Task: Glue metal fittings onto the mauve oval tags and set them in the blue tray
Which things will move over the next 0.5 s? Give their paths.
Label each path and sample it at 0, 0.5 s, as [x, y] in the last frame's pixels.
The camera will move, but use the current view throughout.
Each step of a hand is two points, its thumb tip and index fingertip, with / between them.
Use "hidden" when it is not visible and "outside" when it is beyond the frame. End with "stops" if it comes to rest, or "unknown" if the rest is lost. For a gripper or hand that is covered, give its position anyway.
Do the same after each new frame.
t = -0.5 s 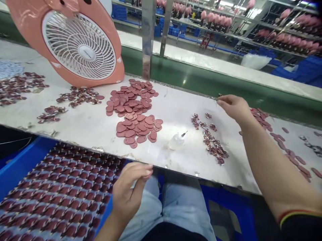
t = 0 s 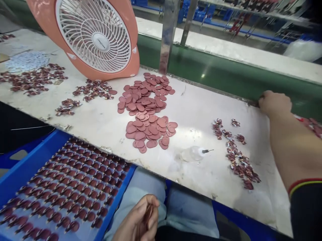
left hand: [149, 204]/[157, 207] [153, 198]/[157, 213]
right hand: [260, 86]/[258, 88] [211, 200]/[208, 198]

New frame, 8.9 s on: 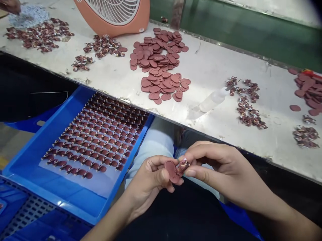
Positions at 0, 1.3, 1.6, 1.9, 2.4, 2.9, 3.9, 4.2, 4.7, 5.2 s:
mauve oval tag: [171, 171] [169, 162] [167, 162] [166, 162] [165, 165] [165, 162] [167, 163] [166, 163] [158, 164] [156, 165]
small metal fitting: [183, 166] [175, 160] [174, 160] [172, 163] [169, 164] [169, 162] [173, 164] [171, 166] [162, 166] [159, 165]
left hand: [169, 171]/[177, 165] [167, 156]/[173, 168] [166, 155]/[173, 167] [164, 157]/[173, 165] [163, 158]/[172, 166] [164, 157]/[172, 163] [168, 158]/[173, 162] [166, 160]/[173, 166] [149, 159]/[167, 161] [147, 161]/[163, 166]
right hand: [184, 170]/[181, 166] [181, 164]/[178, 167] [180, 165]/[175, 167] [179, 166]/[172, 168] [175, 169]/[171, 171] [175, 165]/[171, 167] [179, 165]/[174, 166] [177, 168]/[172, 171] [171, 171]/[161, 160] [163, 171]/[154, 167]

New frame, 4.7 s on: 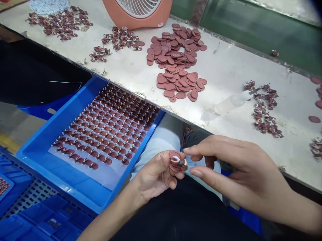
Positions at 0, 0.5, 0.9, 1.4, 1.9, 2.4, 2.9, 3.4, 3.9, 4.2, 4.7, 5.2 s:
mauve oval tag: [175, 161] [173, 161] [173, 162] [171, 156] [156, 135] [93, 167] [100, 171] hidden hidden hidden hidden [103, 163]
small metal fitting: [179, 163] [177, 162] [177, 165] [175, 161] [147, 143] [84, 168] [93, 169] hidden hidden hidden hidden [98, 160]
mauve oval tag: hidden hidden hidden hidden hidden hidden hidden hidden [170, 100] [174, 103] [173, 106] [193, 140]
mauve oval tag: hidden hidden hidden hidden hidden hidden hidden hidden [167, 95] [173, 97] [175, 99] [175, 99]
small metal fitting: [275, 53] [275, 53] [275, 53] [275, 53] [275, 53] [275, 53] [275, 53] [275, 53] [275, 53] [275, 53] [309, 26] hidden
left hand: [168, 155]/[182, 159] [166, 157]/[178, 164] [168, 158]/[179, 163] [157, 153]/[180, 155] [156, 142]/[154, 143] [91, 168]/[93, 167] [97, 172]/[100, 173] [107, 154]/[104, 149] [176, 118]/[176, 102] [173, 113]/[177, 107] [170, 111]/[175, 109] [186, 139]/[193, 147]
right hand: [193, 169]/[183, 156] [183, 168]/[175, 163] [182, 169]/[180, 174] [181, 164]/[174, 162] [161, 148]/[154, 145] [180, 156]/[177, 154] [190, 153]/[187, 149] [233, 123]/[243, 115] [216, 110]/[230, 98] [263, 85]/[269, 74] [294, 39]/[286, 47] [248, 121]/[230, 126]

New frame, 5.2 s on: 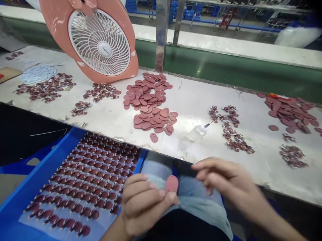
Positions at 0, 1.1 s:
mauve oval tag: [172, 185] [157, 203]
left hand: [167, 183]/[171, 196] [149, 207]/[162, 197]
right hand: [209, 163]/[201, 163] [192, 140]/[199, 132]

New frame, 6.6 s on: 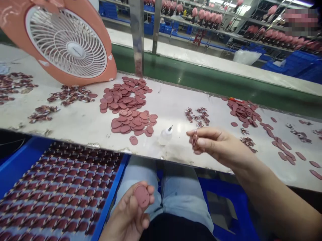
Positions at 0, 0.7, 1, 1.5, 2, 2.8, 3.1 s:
mauve oval tag: [142, 197] [151, 234] [151, 232] [151, 227] [151, 227] [147, 230] [146, 219]
small metal fitting: [194, 139] [162, 227] [159, 227] [155, 231] [154, 232] outside [155, 231]
left hand: [141, 195]/[146, 185] [145, 234]/[157, 224] [146, 232]/[156, 226] [147, 226]/[156, 231] [147, 221]/[157, 228] [146, 237]/[155, 222] [144, 224]/[153, 213]
right hand: [196, 140]/[191, 138] [167, 234]/[154, 233] [166, 239]/[155, 239] [161, 238]/outside [161, 240]/outside outside [160, 236]/outside

